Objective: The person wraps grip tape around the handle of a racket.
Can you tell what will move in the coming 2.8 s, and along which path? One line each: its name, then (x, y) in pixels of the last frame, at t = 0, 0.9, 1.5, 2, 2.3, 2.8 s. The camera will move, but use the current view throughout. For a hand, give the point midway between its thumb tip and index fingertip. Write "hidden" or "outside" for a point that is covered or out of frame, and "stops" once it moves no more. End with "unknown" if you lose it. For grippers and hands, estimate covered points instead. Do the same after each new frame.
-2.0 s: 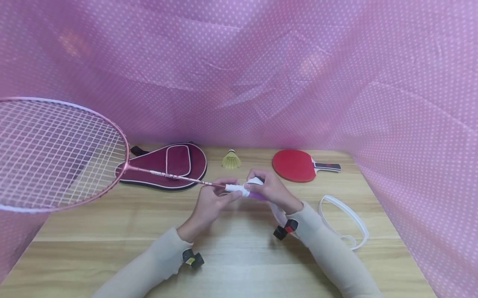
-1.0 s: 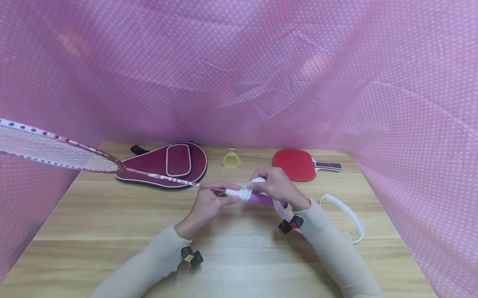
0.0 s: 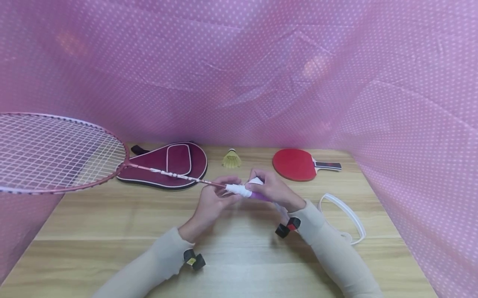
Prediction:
pink badminton racket: (128, 163) (119, 175) (119, 175) (122, 199) (121, 184) hidden
white grip tape: (252, 184) (256, 192) (254, 190) (262, 206) (256, 199) hidden
left hand: (236, 188) (239, 194) (240, 195) (251, 208) (244, 200) unknown
right hand: (245, 187) (248, 193) (250, 189) (257, 204) (251, 198) unknown

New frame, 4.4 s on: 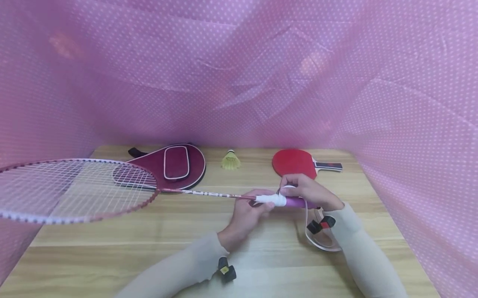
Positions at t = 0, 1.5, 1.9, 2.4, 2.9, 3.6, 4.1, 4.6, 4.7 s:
pink badminton racket: (159, 190) (156, 177) (153, 179) (155, 177) (159, 179) (161, 160) (154, 170) (154, 163) (156, 167)
white grip tape: (282, 197) (279, 192) (280, 191) (281, 191) (281, 194) (276, 181) (279, 186) stops
left hand: (270, 199) (265, 192) (267, 192) (270, 194) (271, 194) (262, 183) (261, 185) stops
right hand: (278, 194) (270, 196) (276, 193) (280, 187) (276, 189) (270, 182) (269, 190) (270, 191) (273, 192)

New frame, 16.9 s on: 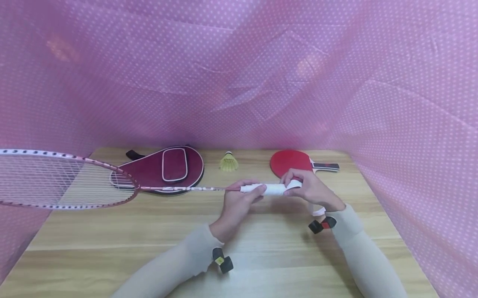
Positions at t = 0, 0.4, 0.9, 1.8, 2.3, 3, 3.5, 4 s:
pink badminton racket: (139, 188) (135, 185) (138, 193) (141, 199) (141, 187) (137, 185) (140, 192) (140, 195)
left hand: (260, 185) (258, 183) (263, 190) (267, 196) (261, 185) (258, 184) (262, 190) (264, 193)
right hand: (281, 190) (280, 188) (288, 187) (289, 188) (287, 185) (285, 189) (290, 186) (292, 185)

